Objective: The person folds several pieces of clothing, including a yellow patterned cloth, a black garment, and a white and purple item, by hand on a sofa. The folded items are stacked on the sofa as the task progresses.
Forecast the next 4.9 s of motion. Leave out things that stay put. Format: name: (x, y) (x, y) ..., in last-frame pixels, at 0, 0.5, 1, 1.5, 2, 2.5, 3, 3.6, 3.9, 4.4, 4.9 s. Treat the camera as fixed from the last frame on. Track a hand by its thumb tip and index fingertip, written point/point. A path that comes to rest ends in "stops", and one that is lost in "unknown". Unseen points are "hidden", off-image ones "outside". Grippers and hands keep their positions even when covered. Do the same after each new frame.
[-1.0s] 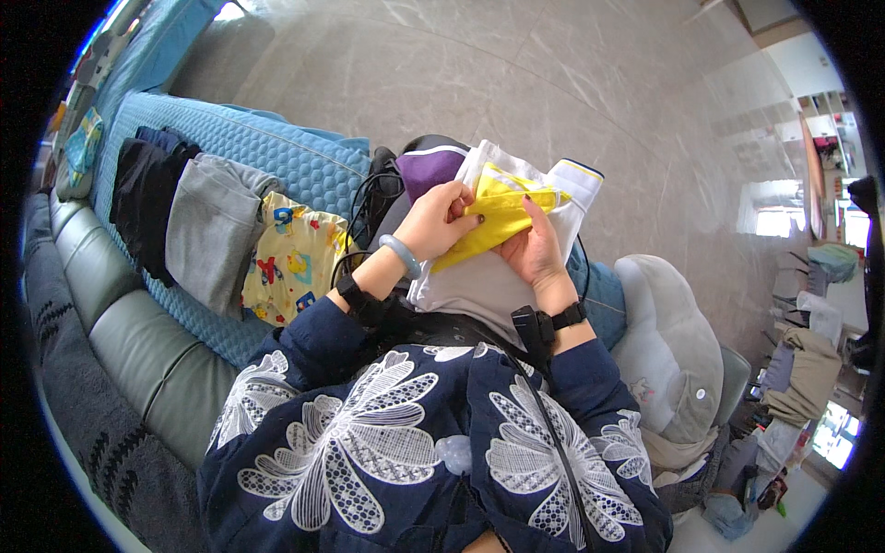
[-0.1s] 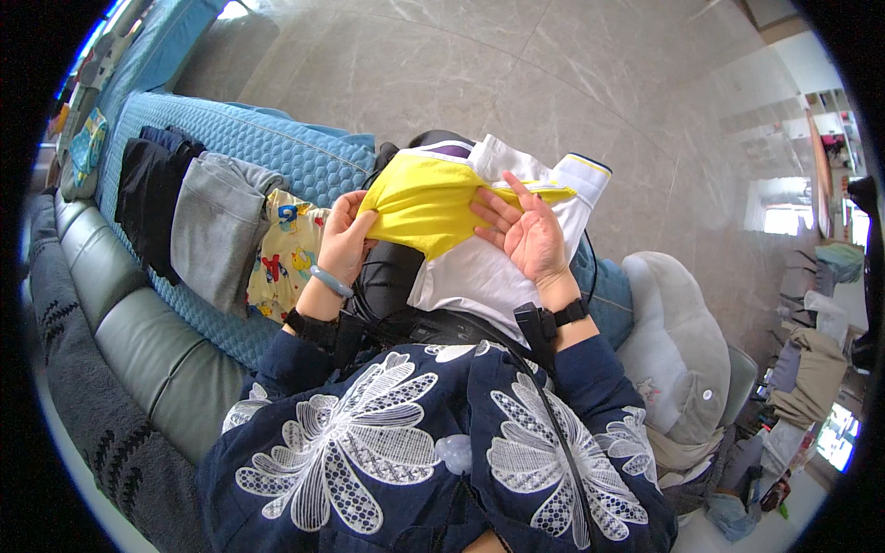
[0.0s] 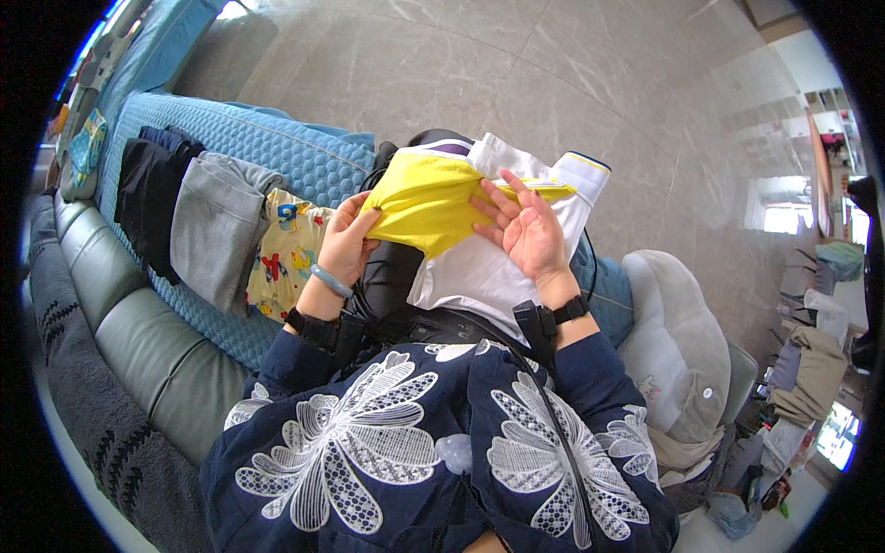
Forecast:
white shirt with yellow and purple sleeves: (480, 235) (488, 228) (487, 223) (504, 219) (500, 219) (502, 219) (502, 222) (503, 221) (501, 221) (490, 220) (510, 231)
left hand: (374, 207)/(377, 194) (378, 205)/(385, 198) (385, 199)/(396, 179) (503, 272)/(518, 214) (485, 266)/(497, 243) (438, 169)/(441, 165) (482, 211)/(490, 199) (457, 164)/(462, 129) (467, 177)/(460, 161) (390, 198)/(377, 196) (481, 220)/(497, 199)
right hand: (535, 190)/(504, 171) (508, 173)/(514, 173) (506, 187)/(494, 174) (524, 198)/(516, 180) (520, 174)/(537, 157) (452, 207)/(479, 156) (458, 211)/(477, 162) (454, 206)/(482, 158) (453, 205)/(484, 157) (450, 207)/(481, 156) (510, 186)/(507, 160)

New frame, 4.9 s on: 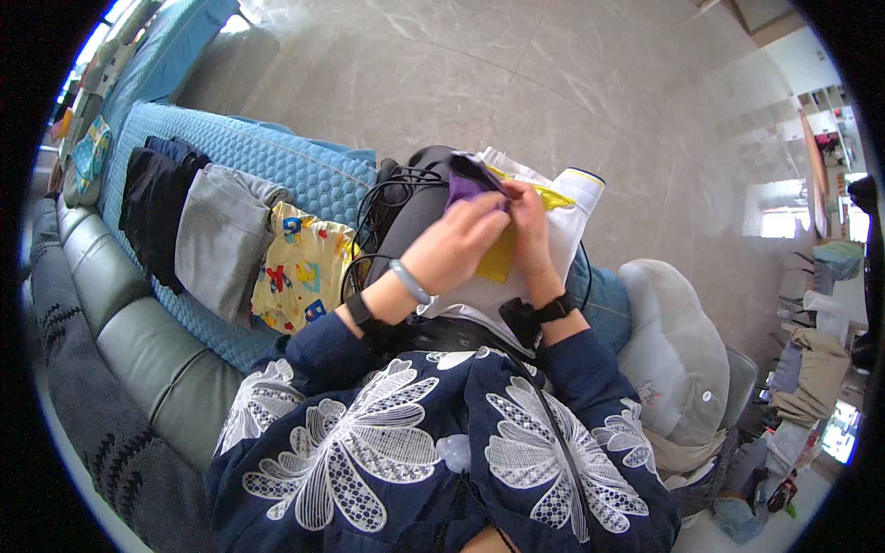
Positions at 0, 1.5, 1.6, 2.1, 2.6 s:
left hand: (480, 236)/(496, 215) (475, 262)/(489, 238) (475, 263)/(486, 246) (480, 272)/(489, 264) (480, 286)/(486, 277)
right hand: (508, 202)/(505, 178) (499, 175)/(499, 169) (505, 178)/(500, 164) (523, 195)/(514, 173) (530, 177)/(528, 171)

